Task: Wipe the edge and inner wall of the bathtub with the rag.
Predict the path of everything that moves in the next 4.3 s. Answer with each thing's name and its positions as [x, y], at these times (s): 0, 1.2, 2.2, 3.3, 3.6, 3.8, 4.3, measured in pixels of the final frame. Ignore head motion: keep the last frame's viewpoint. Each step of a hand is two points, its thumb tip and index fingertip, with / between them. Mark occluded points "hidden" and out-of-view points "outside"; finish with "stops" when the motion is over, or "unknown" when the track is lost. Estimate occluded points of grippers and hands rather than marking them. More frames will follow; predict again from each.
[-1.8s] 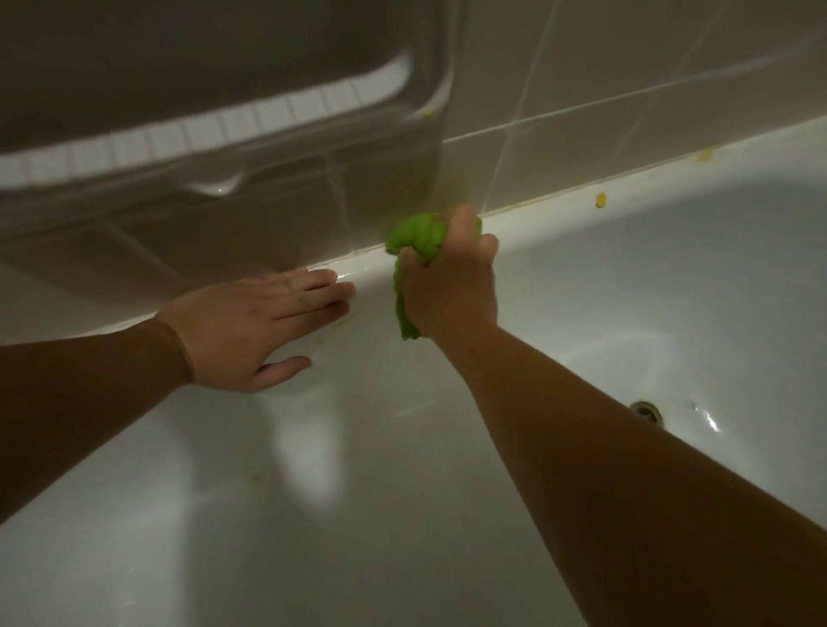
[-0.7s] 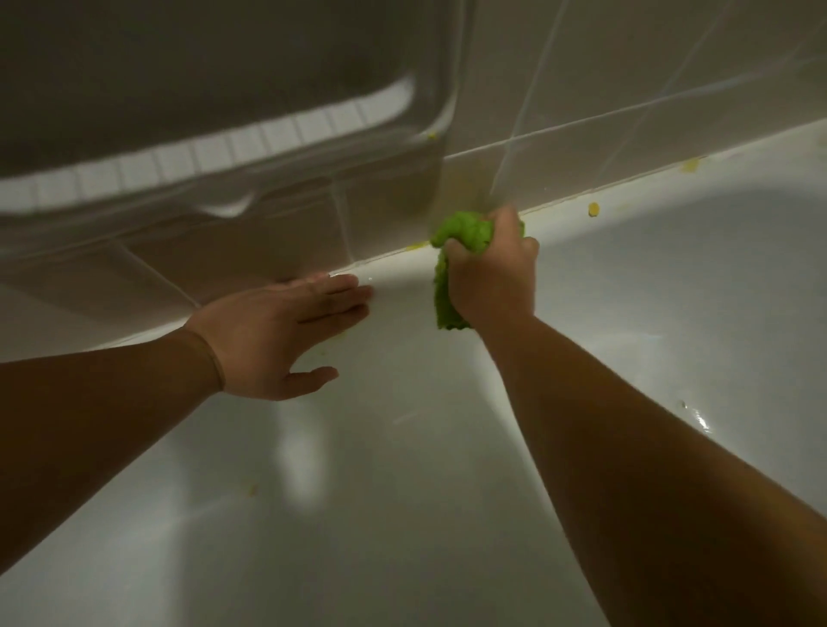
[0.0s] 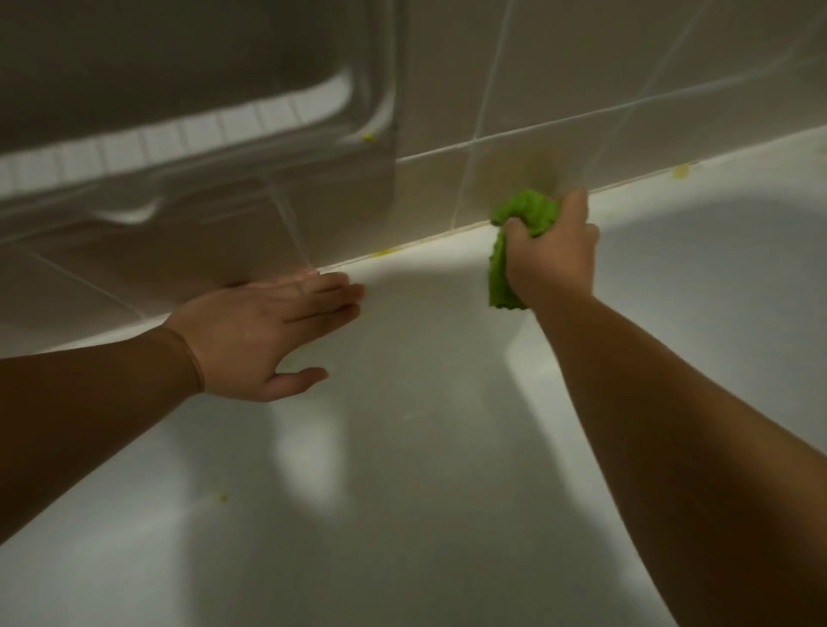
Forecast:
green cleaning rag: [521, 233] [342, 282] [411, 321] outside outside outside [138, 97]
left hand: [327, 362]/[350, 294] [291, 372]/[311, 296] [240, 440]/[203, 328] unknown
right hand: [520, 220]/[543, 204] [329, 285]/[337, 252] [388, 306]/[419, 270] outside outside outside [91, 122]/[162, 86]

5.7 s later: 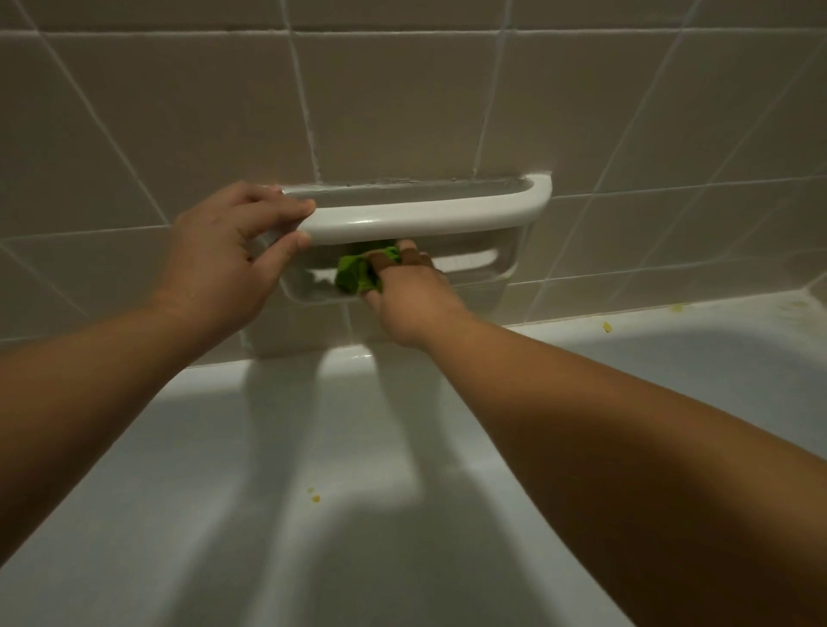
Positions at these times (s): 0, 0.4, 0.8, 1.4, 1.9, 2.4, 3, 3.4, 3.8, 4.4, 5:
green cleaning rag: [366, 269] [505, 285] [468, 292] [408, 309] [313, 310] [363, 311] [609, 194] [374, 194] [355, 178] [254, 190] [302, 231]
left hand: [299, 233]/[304, 202] [302, 234]/[306, 204] [304, 233]/[306, 204] [309, 235]/[315, 206] [312, 233]/[318, 201] [307, 236]/[317, 205] [303, 235]/[314, 207] [288, 234]/[300, 209] [210, 236]/[209, 208] [165, 251]/[165, 217] [185, 240]/[193, 202]
right hand: [367, 287]/[368, 263] [493, 303]/[512, 272] [474, 262]/[488, 280] [398, 291]/[463, 289] [337, 297]/[317, 310] [352, 288]/[377, 302] [577, 181]/[626, 171] [367, 235]/[377, 165] [328, 195]/[360, 165] [244, 226]/[258, 172] [297, 209]/[368, 246]

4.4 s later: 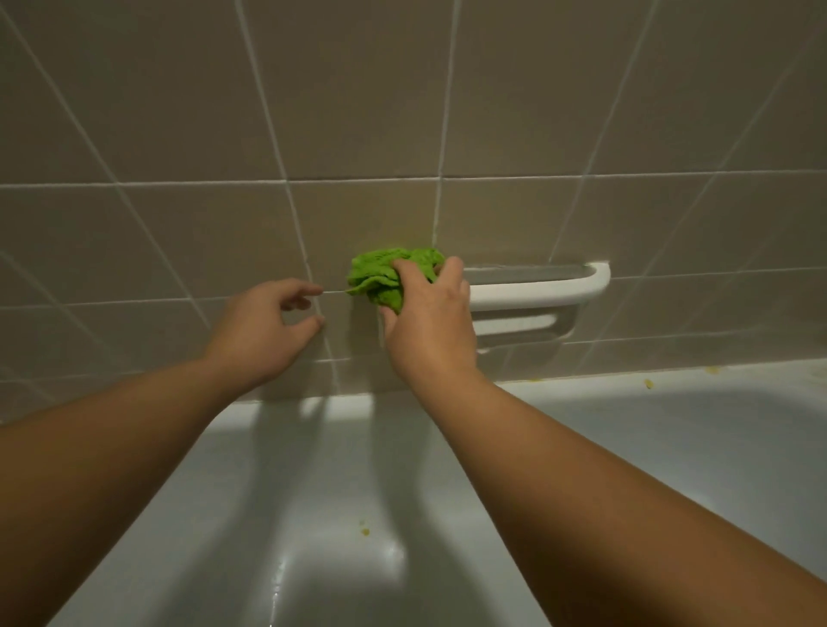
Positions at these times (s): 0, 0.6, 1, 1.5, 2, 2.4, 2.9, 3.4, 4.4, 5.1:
green cleaning rag: [393, 275] [418, 303] [482, 296] [562, 285] [600, 338] [653, 409] [522, 393] [613, 388] [654, 394] [700, 372]
left hand: [321, 316]/[321, 290] [342, 310]/[347, 281] [394, 325]/[404, 286] [424, 345]/[420, 287] [478, 360]/[467, 291] [548, 420]/[543, 362] [515, 438]/[495, 402] [527, 427]/[522, 392] [579, 423]/[604, 385] [585, 427]/[608, 385]
right hand: [384, 301]/[396, 262] [422, 289]/[463, 314] [481, 281]/[539, 302] [575, 270]/[619, 276] [607, 333]/[631, 300] [646, 407]/[674, 389] [541, 409]/[524, 383] [626, 395]/[618, 372] [669, 413]/[661, 388] [699, 371]/[716, 372]

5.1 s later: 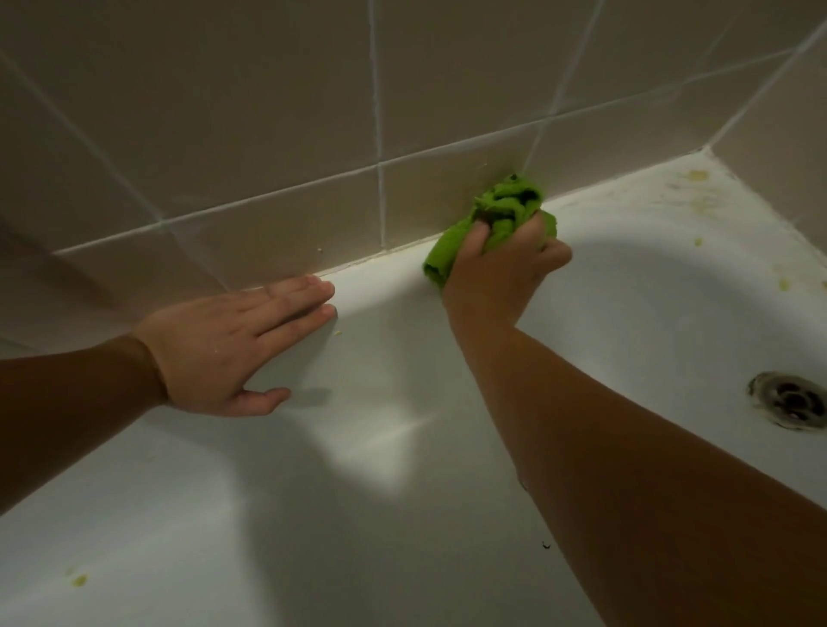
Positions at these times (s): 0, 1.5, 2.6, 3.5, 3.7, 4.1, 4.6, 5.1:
green cleaning rag: [488, 226] [541, 205] [608, 190] [640, 174] [665, 165] [672, 164] [721, 142] [652, 157]
left hand: [291, 382]/[322, 294] [384, 343]/[410, 259] [422, 339]/[449, 249] [467, 320]/[496, 235] [466, 320]/[498, 234] [474, 319]/[506, 232] [488, 316]/[523, 227] [497, 309]/[531, 223]
right hand: [484, 225]/[515, 220] [544, 201]/[578, 203] [613, 187]/[634, 178] [604, 197]/[640, 151] [634, 180]/[670, 143] [650, 184]/[657, 159] [693, 168]/[718, 128] [621, 171]/[668, 140]

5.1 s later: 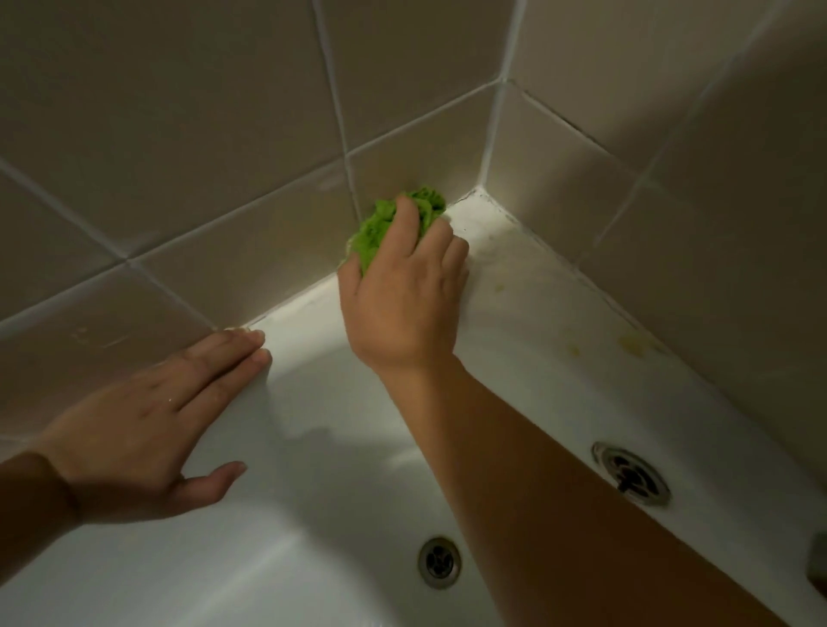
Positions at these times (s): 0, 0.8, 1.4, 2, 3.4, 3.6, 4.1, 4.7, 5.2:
green cleaning rag: [394, 226] [404, 220] [428, 215] [452, 199] [504, 192] [453, 210] [453, 198] [405, 228] [438, 219]
left hand: [244, 458]/[262, 341] [254, 451]/[268, 336] [267, 444]/[277, 332] [287, 439]/[296, 328] [338, 404]/[340, 295] [339, 400]/[339, 295] [342, 393]/[343, 293] [352, 383]/[351, 286] [352, 378]/[352, 286]
right hand: [360, 252]/[408, 202] [391, 255]/[421, 203] [422, 234]/[454, 186] [432, 224]/[465, 178] [488, 244]/[496, 178] [448, 226]/[471, 172] [439, 218]/[479, 158] [391, 252]/[415, 193] [425, 239]/[446, 180]

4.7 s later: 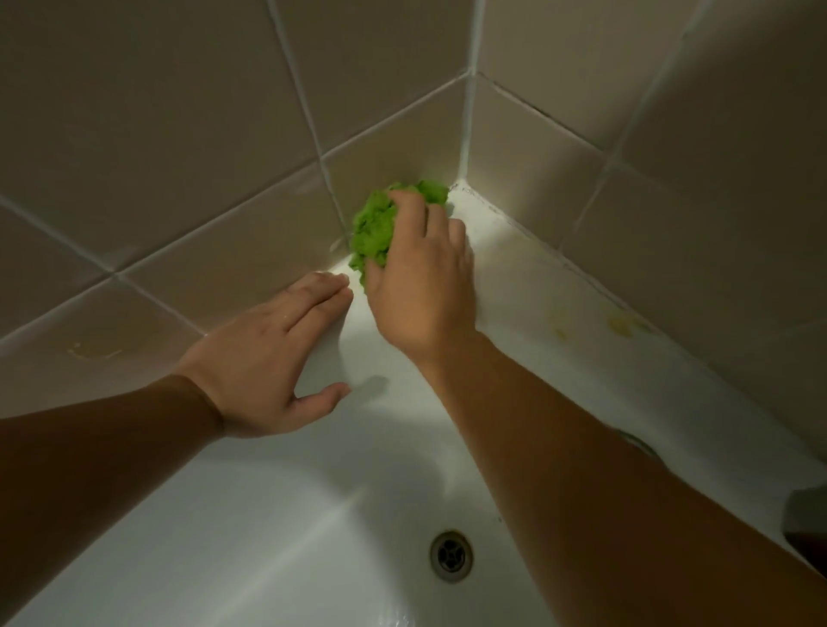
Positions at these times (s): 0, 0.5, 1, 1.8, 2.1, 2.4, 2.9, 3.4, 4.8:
green cleaning rag: [389, 226] [421, 216] [442, 215] [513, 272] [453, 234] [464, 204] [432, 241] [447, 277] [539, 306]
left hand: [347, 382]/[340, 288] [347, 377]/[341, 288] [350, 374]/[344, 285] [364, 371]/[351, 278] [372, 358]/[359, 272] [373, 358]/[359, 270] [379, 361]/[361, 271] [379, 355]/[363, 269] [424, 331]/[401, 248]
right hand: [377, 251]/[396, 191] [410, 236]/[426, 177] [434, 241]/[456, 183] [490, 301]/[502, 283] [438, 264]/[447, 207] [446, 230]/[462, 181] [412, 276]/[417, 235] [437, 307]/[439, 277] [530, 347]/[533, 300]

